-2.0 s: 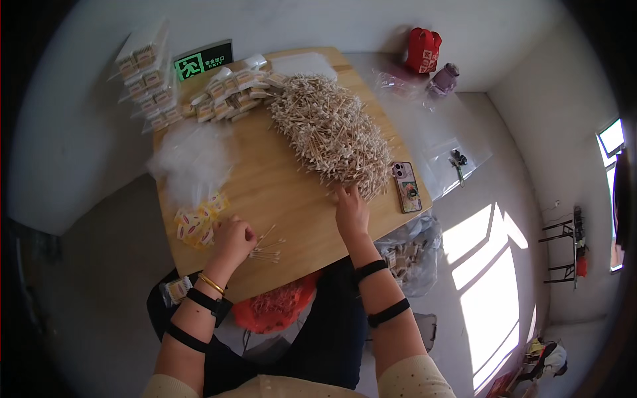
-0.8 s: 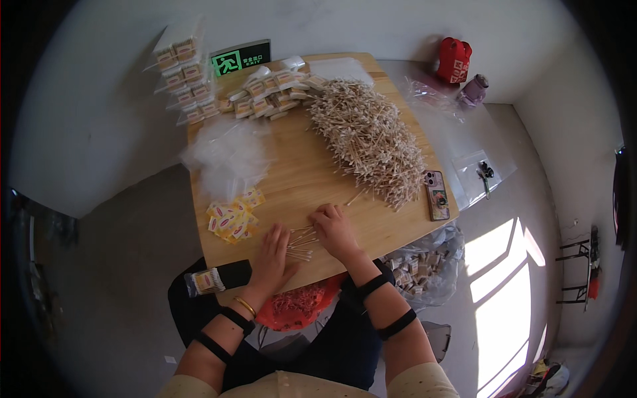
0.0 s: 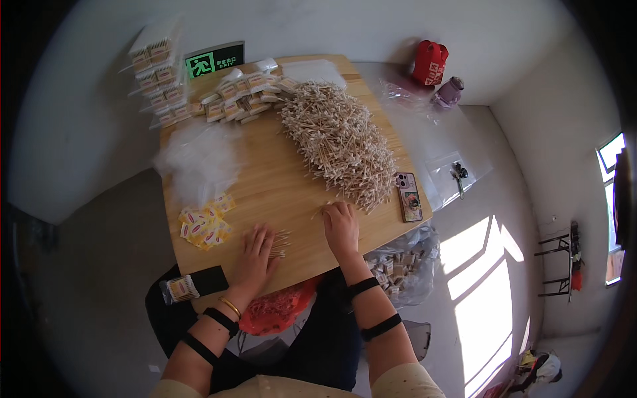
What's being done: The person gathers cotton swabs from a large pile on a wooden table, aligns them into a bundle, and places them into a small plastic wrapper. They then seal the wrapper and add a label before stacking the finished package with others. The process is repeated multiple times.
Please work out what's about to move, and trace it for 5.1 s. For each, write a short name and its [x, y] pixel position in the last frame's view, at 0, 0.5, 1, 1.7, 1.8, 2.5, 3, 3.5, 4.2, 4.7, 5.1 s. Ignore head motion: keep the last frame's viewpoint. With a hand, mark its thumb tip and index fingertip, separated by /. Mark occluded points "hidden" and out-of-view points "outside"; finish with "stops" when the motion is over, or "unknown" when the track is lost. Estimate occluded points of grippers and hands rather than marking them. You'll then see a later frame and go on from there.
small bunch of cotton swabs: [277, 245] [273, 245] [274, 247] [275, 246] [269, 246] [267, 242] [264, 246] [266, 246] [264, 247] [265, 249] [269, 247]
left hand: [278, 260]/[271, 232] [275, 265]/[263, 235] [273, 271]/[266, 239] [280, 266]/[265, 233] [278, 264]/[264, 232] [281, 264]/[263, 226] [286, 271]/[273, 235] [250, 243]/[229, 211] [239, 247]/[235, 218] [238, 270]/[242, 249] [243, 273]/[244, 262]
right hand: [327, 214]/[328, 207] [329, 224]/[332, 216] [307, 210]/[309, 206] [284, 230]/[279, 216] [270, 238]/[262, 223] [300, 231]/[295, 219] [299, 230]/[294, 219] [284, 234]/[279, 217] [266, 247]/[266, 224] [266, 243]/[262, 231] [277, 274]/[270, 257]

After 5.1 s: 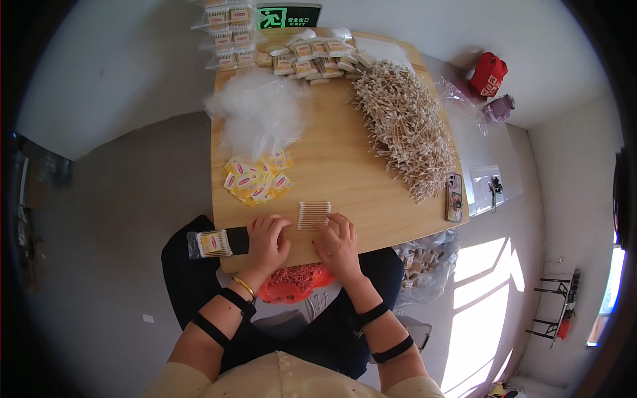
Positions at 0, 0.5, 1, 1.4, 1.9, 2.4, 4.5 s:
small bunch of cotton swabs: [315, 215] [315, 214] [315, 213] [314, 214] [315, 214] [314, 214] [280, 227]
left hand: [282, 237]/[287, 225] [287, 234]/[290, 225] [288, 234]/[291, 226] [288, 233]/[290, 226] [287, 233]/[290, 226] [287, 233]/[290, 226] [176, 234]/[179, 224]
right hand: [319, 243]/[316, 225] [312, 247]/[310, 225] [312, 242]/[312, 223] [316, 233]/[315, 217] [317, 226]/[315, 213] [319, 220]/[316, 209] [280, 241]/[290, 207]

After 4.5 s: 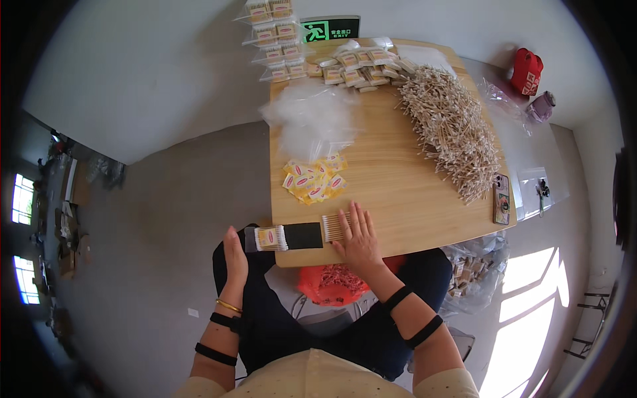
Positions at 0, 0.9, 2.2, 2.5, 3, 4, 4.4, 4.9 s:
small bunch of cotton swabs: [335, 228] [296, 237] hidden hidden hidden hidden hidden hidden
clear swab packet with yellow label: [267, 238] [273, 239] [273, 239] [276, 236] [272, 238] [270, 236] [269, 237] [241, 241]
left hand: [235, 229]/[238, 222] [255, 221]/[269, 230] [259, 235]/[269, 233] [283, 231]/[281, 228] [285, 231]/[280, 228] [283, 231]/[279, 227] [283, 231]/[278, 227] [253, 235]/[251, 229]
right hand: [335, 241]/[346, 209] [285, 255]/[296, 220] [296, 251]/[301, 223] [300, 247]/[296, 225] [305, 235]/[300, 222] [300, 240]/[293, 234] [291, 229]/[289, 220] [268, 240]/[267, 230]

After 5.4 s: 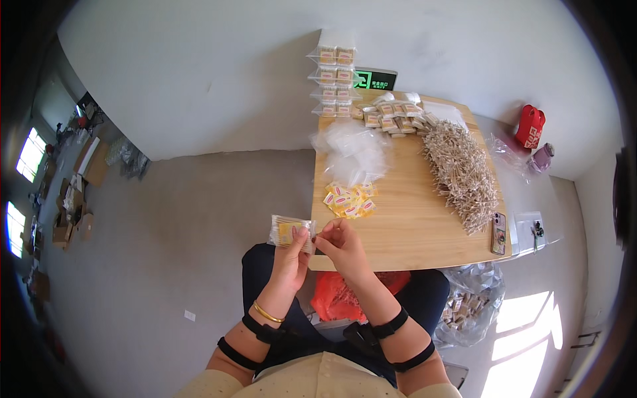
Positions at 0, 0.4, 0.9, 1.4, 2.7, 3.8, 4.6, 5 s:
clear swab packet with yellow label: [292, 233] [334, 239] [366, 266] [369, 265] [355, 255] [358, 274] [359, 270] [356, 269]
left hand: [305, 231]/[300, 223] [322, 239]/[331, 228] [368, 278]/[367, 263] [369, 269]/[372, 257] [350, 249]/[343, 251] [359, 275]/[361, 268] [360, 283]/[363, 272] [352, 263]/[353, 256]
right hand: [315, 241]/[321, 230] [357, 248]/[358, 245] [380, 273]/[382, 258] [381, 274]/[381, 259] [359, 251]/[364, 250] [366, 272]/[367, 261] [372, 273]/[364, 256] [372, 261]/[367, 255]

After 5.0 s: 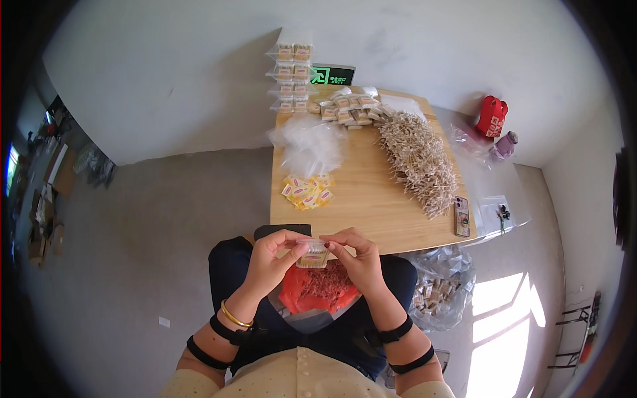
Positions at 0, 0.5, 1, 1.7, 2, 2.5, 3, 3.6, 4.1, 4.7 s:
clear swab packet with yellow label: [314, 254] [313, 240] [309, 238] [308, 237] [310, 240] [321, 260] [313, 255] [313, 240] [310, 235] [316, 237]
left hand: [308, 247]/[309, 241] [304, 230]/[302, 232] [302, 231]/[296, 233] [312, 245]/[309, 233] [314, 252]/[307, 213] [318, 269]/[314, 225] [318, 262]/[309, 219] [302, 228]/[309, 229] [306, 230]/[300, 220] [326, 247]/[309, 221]
right hand: [329, 245]/[323, 239] [324, 232]/[323, 229] [313, 234]/[320, 237] [312, 239]/[314, 231] [319, 245]/[320, 232] [319, 247]/[323, 243] [334, 233]/[332, 244] [342, 229]/[330, 243] [340, 226]/[324, 230] [342, 217]/[327, 228]

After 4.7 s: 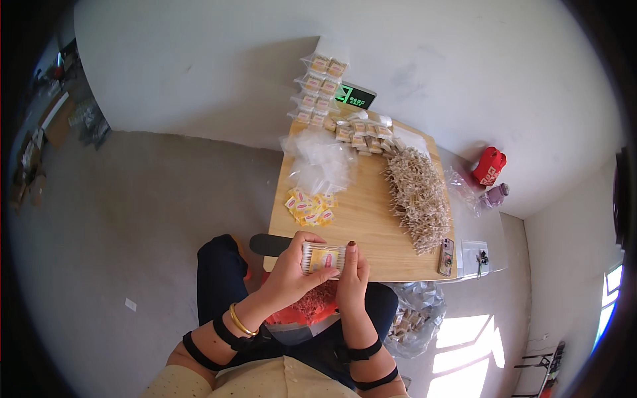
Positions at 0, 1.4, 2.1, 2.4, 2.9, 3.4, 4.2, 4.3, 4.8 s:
clear swab packet with yellow label: [324, 259] [322, 260] [314, 261] [312, 261] [319, 251] [331, 250] [316, 250] [321, 252] [334, 292]
left hand: [335, 271]/[322, 243] [322, 251]/[316, 254] [301, 233]/[310, 253] [302, 239]/[300, 256] [272, 231]/[298, 239] [255, 241]/[269, 246] [311, 251]/[312, 245] [321, 254]/[322, 247] [336, 300]/[357, 281]
right hand: [352, 244]/[334, 252] [354, 248]/[334, 246] [344, 246]/[334, 260] [342, 243]/[333, 259] [345, 238]/[339, 251] [332, 242]/[338, 250] [343, 238]/[334, 251] [347, 249]/[336, 260] [321, 291]/[317, 272]

